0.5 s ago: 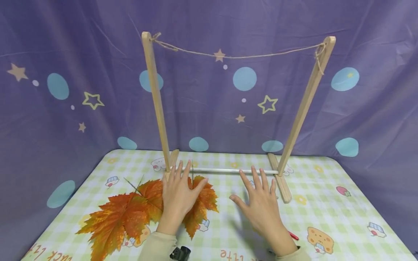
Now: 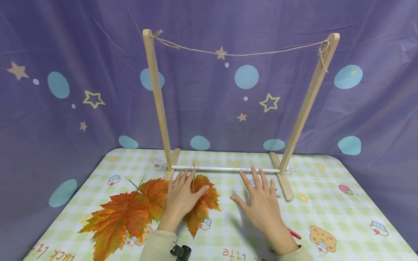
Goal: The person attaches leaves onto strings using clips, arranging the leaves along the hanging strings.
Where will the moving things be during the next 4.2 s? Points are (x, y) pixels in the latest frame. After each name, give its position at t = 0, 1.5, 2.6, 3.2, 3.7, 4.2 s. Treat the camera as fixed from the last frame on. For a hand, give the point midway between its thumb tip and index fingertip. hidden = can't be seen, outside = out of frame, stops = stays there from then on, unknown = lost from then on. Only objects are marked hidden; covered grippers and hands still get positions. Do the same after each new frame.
orange maple leaf: (201, 203) (202, 210) (202, 213) (201, 205) (202, 199) (201, 199)
left hand: (197, 177) (196, 189) (199, 193) (195, 181) (195, 174) (197, 173)

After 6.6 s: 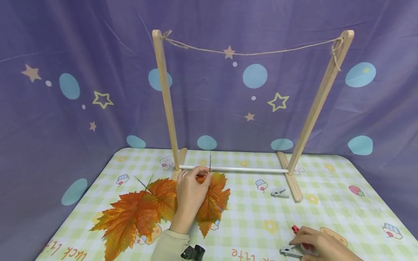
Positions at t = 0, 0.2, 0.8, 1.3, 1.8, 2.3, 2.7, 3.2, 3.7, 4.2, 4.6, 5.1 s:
orange maple leaf: (210, 200) (210, 200) (208, 195) (209, 196) (208, 193) (212, 192) (214, 192) (206, 181) (200, 175) (196, 164) (191, 153) (198, 143)
grey clothespin: (291, 252) (289, 249) (281, 233) (269, 210) (260, 188) (254, 171) (254, 164) (252, 162) (250, 164) (247, 166) (246, 165) (243, 156)
left hand: (206, 172) (206, 172) (203, 169) (203, 169) (200, 168) (204, 170) (207, 168) (202, 157) (196, 152) (190, 143) (183, 129) (192, 117)
right hand: (290, 254) (287, 249) (279, 233) (267, 210) (258, 190) (252, 172) (253, 165) (251, 163) (248, 164) (245, 165) (244, 165) (240, 157)

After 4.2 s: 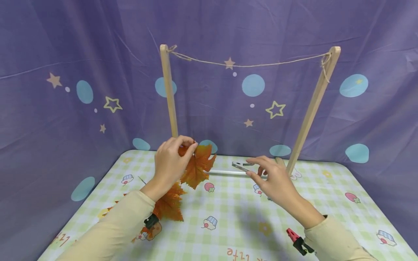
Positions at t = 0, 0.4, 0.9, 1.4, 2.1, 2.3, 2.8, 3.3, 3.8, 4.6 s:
orange maple leaf: (196, 165) (191, 154) (198, 145) (201, 137) (200, 129) (200, 130) (200, 129) (200, 127) stops
grey clothespin: (242, 167) (240, 166) (237, 157) (232, 142) (227, 127) (226, 123) (223, 112) (216, 96) (214, 84) (206, 60)
left hand: (191, 145) (185, 131) (193, 121) (194, 110) (193, 101) (193, 101) (194, 100) (192, 96) stops
right hand: (241, 167) (240, 167) (236, 159) (232, 143) (227, 128) (226, 124) (222, 110) (217, 96) (211, 80) (205, 55)

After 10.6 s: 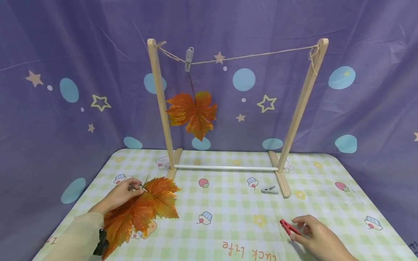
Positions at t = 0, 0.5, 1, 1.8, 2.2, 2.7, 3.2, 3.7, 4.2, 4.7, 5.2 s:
orange maple leaf: (129, 216) (130, 216) (129, 216) (131, 215) (130, 215) (130, 208) (137, 199) (160, 194) (193, 182) (214, 175) (220, 162)
left hand: (138, 187) (138, 188) (137, 190) (137, 189) (134, 185) (136, 175) (142, 164) (166, 157) (194, 152) (213, 147) (218, 134)
right hand: (285, 229) (288, 235) stops

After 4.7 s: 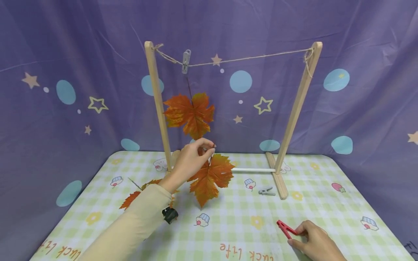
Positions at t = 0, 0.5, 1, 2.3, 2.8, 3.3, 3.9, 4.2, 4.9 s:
orange maple leaf: (211, 176) (217, 163) (224, 149) (225, 128) (225, 126) stops
red clothespin: (286, 229) (286, 229) (284, 218) (258, 168) (256, 144) (252, 121) (244, 94) (242, 82) (237, 62)
left hand: (210, 149) (215, 135) (222, 122) (221, 96) (222, 94) (222, 92) stops
right hand: (286, 237) (286, 237) (285, 223) (260, 168) (257, 144) (254, 120) (246, 92) (244, 79) (238, 59)

